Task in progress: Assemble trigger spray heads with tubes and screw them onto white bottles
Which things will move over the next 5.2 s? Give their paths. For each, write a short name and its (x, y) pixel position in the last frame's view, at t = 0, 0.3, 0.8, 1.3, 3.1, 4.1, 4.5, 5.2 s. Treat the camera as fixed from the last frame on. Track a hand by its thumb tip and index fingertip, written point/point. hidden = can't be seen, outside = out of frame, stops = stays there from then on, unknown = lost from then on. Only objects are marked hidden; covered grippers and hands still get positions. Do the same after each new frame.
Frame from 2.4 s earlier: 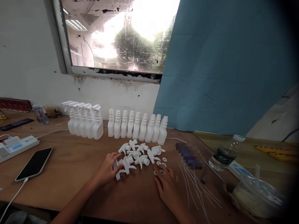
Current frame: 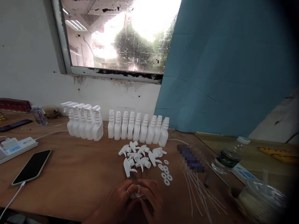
white trigger spray head: (137, 194) (144, 193) (140, 191) (141, 192) (135, 195) (136, 194) (135, 194) (141, 180)
thin white dip tube: hidden hidden hidden hidden (168, 164) (148, 167) (145, 159) (121, 156)
left hand: (136, 199)/(139, 194) (135, 199)/(141, 193) (135, 198)/(138, 188) (137, 199)/(139, 192) unknown
right hand: (144, 198)/(138, 192) (165, 181)/(162, 178) (188, 185)/(188, 193) (189, 189)/(189, 193) (160, 166)/(158, 176) (147, 163)/(149, 178) (142, 168)/(145, 183) (144, 187)/(145, 168)

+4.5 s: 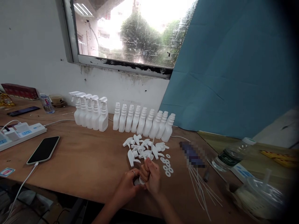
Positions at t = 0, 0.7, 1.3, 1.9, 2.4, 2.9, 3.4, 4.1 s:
white trigger spray head: (140, 181) (146, 170) (180, 168) (188, 170) (229, 164) (216, 163) (188, 153) (155, 145)
white plastic bottle: (116, 118) (116, 118) (117, 119) (114, 123) (111, 134) (112, 138) (133, 161) (149, 179)
thin white dip tube: (151, 151) (127, 147) (143, 155) (158, 164) (169, 152) (170, 158) (165, 160) hidden
left hand: (146, 186)/(145, 182) (147, 176)/(145, 167) (120, 110)/(116, 104) (116, 110)/(115, 106) (125, 135)/(133, 127) (125, 142)/(137, 136) (148, 166)/(162, 156) (149, 161)/(154, 149)
right hand: (148, 158)/(149, 172) (149, 175)/(150, 160) (172, 170)/(179, 170) (189, 175)/(193, 173) (230, 171)/(225, 166) (219, 169)/(216, 165) (191, 159)/(195, 150) (160, 147)/(157, 142)

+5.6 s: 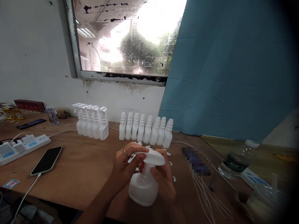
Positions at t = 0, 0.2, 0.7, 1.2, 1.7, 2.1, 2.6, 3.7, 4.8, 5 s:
white trigger spray head: (151, 158) (152, 158) (152, 159) (153, 161) (151, 157) (156, 161) (106, 110) (109, 110) stops
white trigger spray head: (132, 166) (132, 166) (132, 166) (132, 166) (132, 166) (132, 166) (132, 166) (132, 166) (142, 181) (144, 188)
white plastic bottle: (144, 186) (144, 185) (144, 186) (145, 186) (144, 185) (145, 190) (110, 130) stops
left hand: (144, 155)/(149, 154) (143, 154)/(149, 153) (144, 156)/(149, 154) (144, 157)/(148, 154) (125, 167)/(127, 162) (135, 197)/(138, 178) (110, 134)/(105, 130) (133, 157)/(135, 153) (139, 184)/(138, 182) (142, 197)/(143, 189)
right hand: (149, 166)/(150, 158) (147, 167)/(147, 157) (149, 166)/(147, 159) (145, 166)/(148, 160) (138, 166)/(138, 161) (143, 169)/(142, 160) (162, 169)/(162, 168) (168, 181)/(166, 178) (168, 179)/(166, 178) (160, 184)/(157, 180)

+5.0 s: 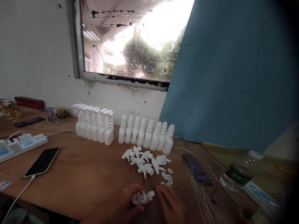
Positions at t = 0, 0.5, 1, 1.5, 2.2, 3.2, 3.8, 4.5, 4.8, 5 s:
thin white dip tube: hidden hidden hidden hidden hidden hidden hidden (174, 148) (168, 155) (166, 166)
right hand: (160, 193)/(156, 189) (148, 202)/(140, 194) (146, 203)/(141, 195) (144, 203)/(139, 196) (145, 202)/(138, 195) (175, 188)/(174, 184) (200, 200)/(199, 210) (170, 171)/(169, 161) (150, 170)/(147, 174) (145, 184)/(143, 188)

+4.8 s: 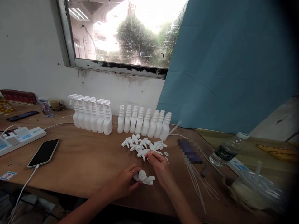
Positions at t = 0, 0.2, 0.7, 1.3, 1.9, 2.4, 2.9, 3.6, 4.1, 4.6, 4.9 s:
white trigger spray head: (145, 178) (145, 177) (143, 177) (144, 178) (140, 178) (147, 170) (182, 160) (197, 152) (207, 151) (185, 139) (152, 140)
white plastic bottle: (121, 121) (121, 121) (121, 121) (121, 121) (121, 121) (121, 121) (121, 119) (122, 123) (120, 128) (143, 156) (146, 168)
thin white dip tube: (165, 139) (164, 149) (154, 151) (153, 153) (144, 161) (123, 144) (171, 144) (157, 130) (161, 139) (166, 144) hidden
left hand: (139, 182)/(144, 174) (140, 183)/(145, 174) (140, 182)/(145, 174) (140, 183)/(145, 174) (140, 183)/(144, 176) (144, 176)/(143, 169) (127, 121)/(125, 113) (130, 119)/(129, 111) (131, 132)/(136, 123) (152, 162)/(158, 142) (152, 160)/(158, 150)
right hand: (149, 153)/(146, 157) (145, 165)/(143, 169) (143, 167)/(144, 174) (143, 167)/(144, 172) (142, 171)/(140, 178) (147, 178)/(146, 166) (183, 164)/(179, 159) (198, 154)/(194, 156) (207, 157)/(206, 152) (191, 144)/(190, 131) (158, 139)/(150, 132)

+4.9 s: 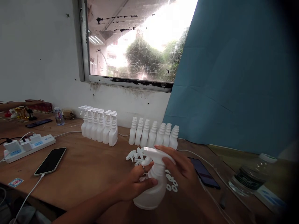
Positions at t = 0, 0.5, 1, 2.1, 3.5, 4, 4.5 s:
white trigger spray head: (157, 157) (154, 155) (153, 155) (156, 159) (127, 127) (122, 118) (120, 116)
white plastic bottle: (151, 190) (149, 187) (150, 188) (150, 188) (130, 149) (120, 136) (119, 134)
left hand: (158, 181)/(164, 169) (153, 177)/(159, 172) (149, 158)/(150, 144) (148, 151)/(152, 153) (127, 157)/(123, 147) (120, 140)/(116, 136) (120, 138)/(115, 133)
right hand: (164, 157)/(156, 148) (157, 156)/(153, 156) (155, 156)/(152, 154) (154, 164)/(148, 157) (161, 166)/(160, 157) (161, 180)/(159, 179) (160, 183)/(156, 183)

